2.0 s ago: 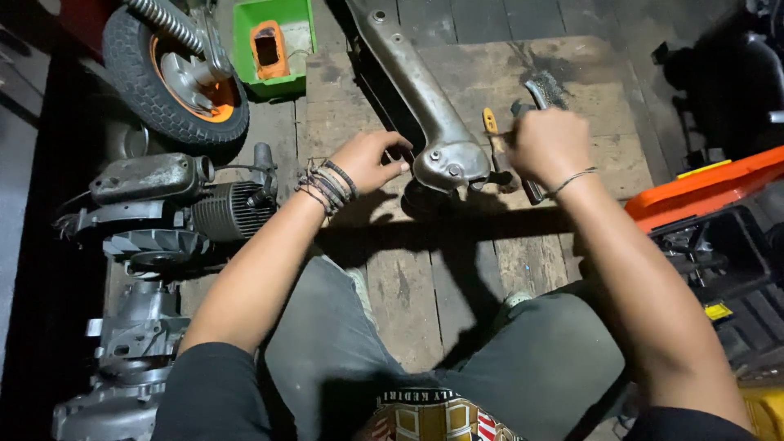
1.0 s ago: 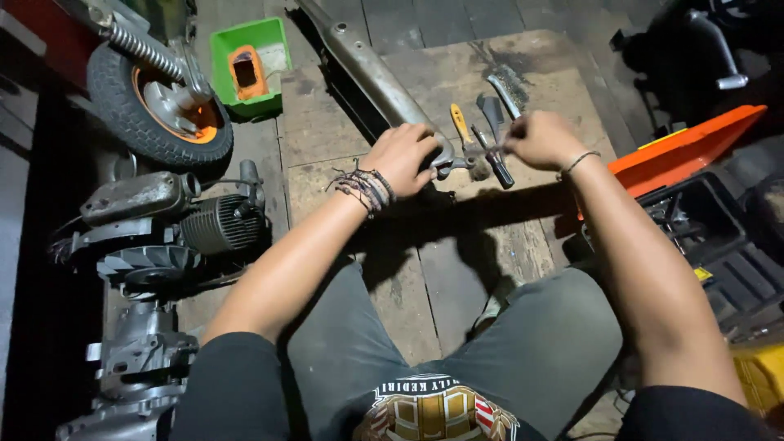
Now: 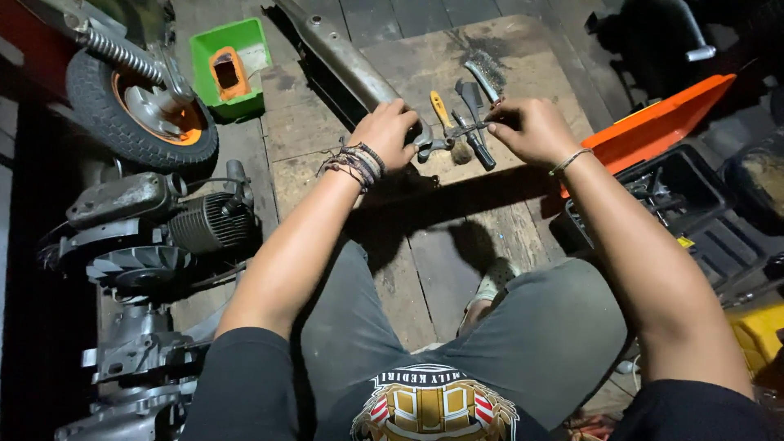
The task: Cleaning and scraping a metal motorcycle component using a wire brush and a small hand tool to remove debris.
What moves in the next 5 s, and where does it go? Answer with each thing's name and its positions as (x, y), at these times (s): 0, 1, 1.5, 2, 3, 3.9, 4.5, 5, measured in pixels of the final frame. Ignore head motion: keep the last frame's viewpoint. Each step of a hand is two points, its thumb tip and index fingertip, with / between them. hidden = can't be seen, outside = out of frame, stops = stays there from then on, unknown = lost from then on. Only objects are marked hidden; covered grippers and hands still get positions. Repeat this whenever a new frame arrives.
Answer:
thin dark abrasive strip: (474, 127) (468, 139) (467, 140) (468, 135) (457, 135) stops
right hand: (490, 127)/(487, 118) (493, 132)/(480, 130) (484, 152)/(494, 142) (493, 128)/(484, 125) (460, 139)/(472, 126) (464, 117)/(482, 117) stops

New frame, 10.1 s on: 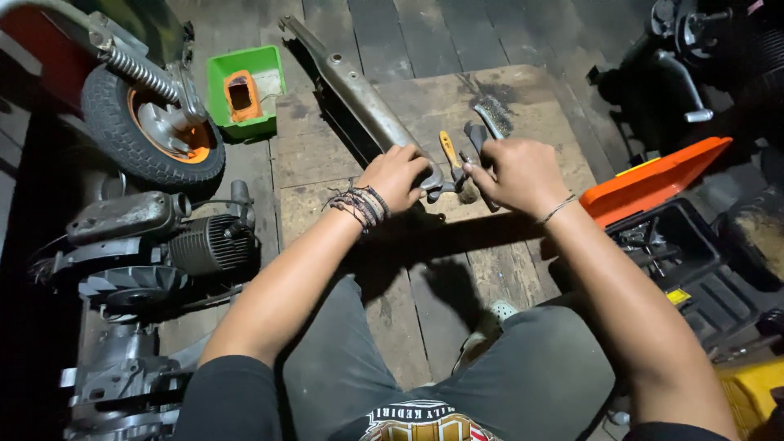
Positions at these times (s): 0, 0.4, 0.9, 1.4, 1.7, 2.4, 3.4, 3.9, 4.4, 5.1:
left hand: (423, 194)/(423, 170) (423, 195)/(423, 170) (423, 195)/(423, 170) (423, 196)/(422, 170) (423, 195)/(424, 167) (423, 196)/(424, 169) (433, 194)/(441, 164) (424, 198)/(431, 169) (424, 197)/(431, 169) (443, 189)/(439, 164)

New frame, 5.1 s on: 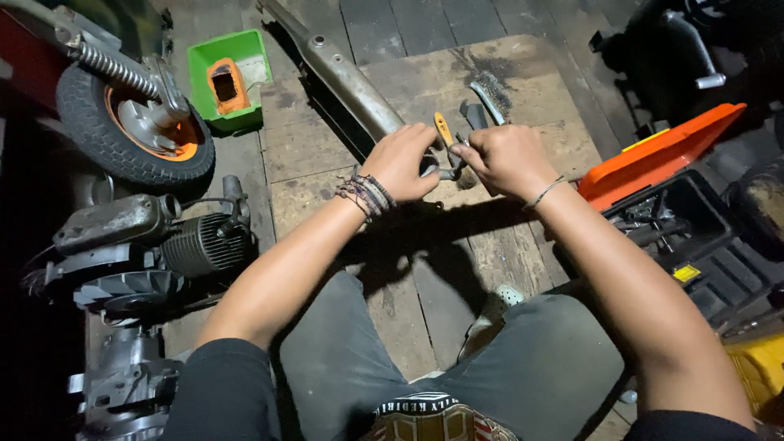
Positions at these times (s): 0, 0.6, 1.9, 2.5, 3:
thin dark abrasive strip: (459, 165) (460, 141) (379, 108) (380, 119) (343, 136)
left hand: (438, 177)/(433, 150) (458, 152)/(453, 150) (368, 96)/(373, 93) (371, 104)/(371, 100) (336, 125)/(336, 122)
right hand: (462, 149)/(485, 161) (514, 126)/(513, 151) (483, 144)/(486, 142) (423, 109)/(422, 101) (451, 122)/(452, 118)

